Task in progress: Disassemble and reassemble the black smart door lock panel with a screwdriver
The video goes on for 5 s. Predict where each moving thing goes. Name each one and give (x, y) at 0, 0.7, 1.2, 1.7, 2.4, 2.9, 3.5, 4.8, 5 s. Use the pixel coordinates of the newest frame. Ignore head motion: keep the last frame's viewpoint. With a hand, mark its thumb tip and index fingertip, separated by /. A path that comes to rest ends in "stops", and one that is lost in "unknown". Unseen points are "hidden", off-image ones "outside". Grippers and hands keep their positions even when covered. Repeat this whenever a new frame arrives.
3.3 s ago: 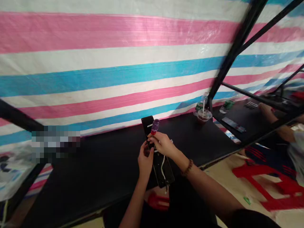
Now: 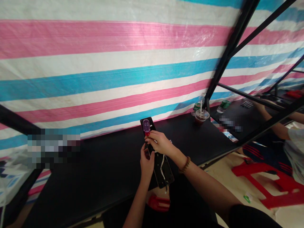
screwdriver with purple and red handle: (147, 132) (144, 137) (143, 136) (143, 130) (145, 134) (149, 133) (154, 132) (146, 134) (145, 133)
left hand: (153, 151)/(146, 144) (144, 144)/(146, 142) (146, 145)/(148, 144) (147, 145)/(148, 143) (149, 148)/(146, 141) stops

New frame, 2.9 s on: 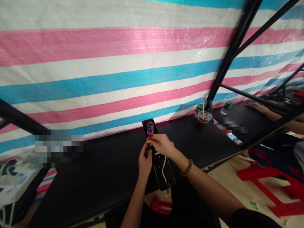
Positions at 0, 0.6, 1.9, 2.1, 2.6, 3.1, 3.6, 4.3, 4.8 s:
screwdriver with purple and red handle: (150, 134) (155, 133) (148, 135) (147, 134) (148, 135) (154, 133) (171, 136) (180, 119) (162, 109)
left hand: (151, 149)/(148, 142) (151, 150)/(148, 143) (151, 149)/(148, 143) (152, 149)/(149, 143) (153, 150)/(147, 143) (153, 150)/(148, 143) (150, 155)/(152, 153) (140, 159)/(143, 154) (151, 160)/(148, 151)
right hand: (148, 141)/(146, 142) (151, 140)/(149, 141) (148, 141)/(146, 144) (148, 142)/(143, 143) (147, 141)/(146, 143) (151, 139)/(148, 141) (163, 140)/(161, 141) (172, 119)/(170, 120) (156, 113)/(154, 116)

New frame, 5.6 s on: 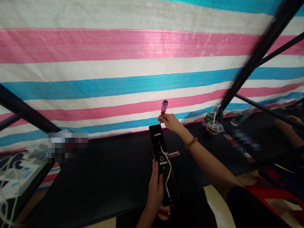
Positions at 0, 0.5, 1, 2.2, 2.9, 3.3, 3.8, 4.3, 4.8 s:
right hand: (160, 117)/(158, 121) (160, 117)/(160, 118) (158, 115)/(158, 114) (161, 113)/(160, 114) (162, 115)/(160, 115) (162, 116)/(160, 116) (161, 118)/(158, 118) stops

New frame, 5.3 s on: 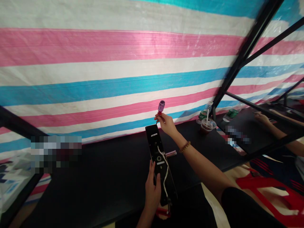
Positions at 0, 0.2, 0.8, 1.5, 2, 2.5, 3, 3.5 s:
screwdriver with purple and red handle: (160, 113) (162, 112) (161, 113) (162, 113) (161, 114) (157, 113) (158, 112) (166, 111)

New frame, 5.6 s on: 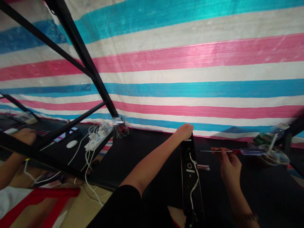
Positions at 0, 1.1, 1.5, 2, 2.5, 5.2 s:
screwdriver with purple and red handle: (233, 151) (223, 134) (231, 145) (236, 164) (236, 167) (234, 165)
right hand: (221, 150)/(220, 150) (214, 133)/(210, 134) (219, 143)/(216, 143) (225, 160)/(223, 161) (227, 163)/(227, 165) (226, 162)/(224, 163)

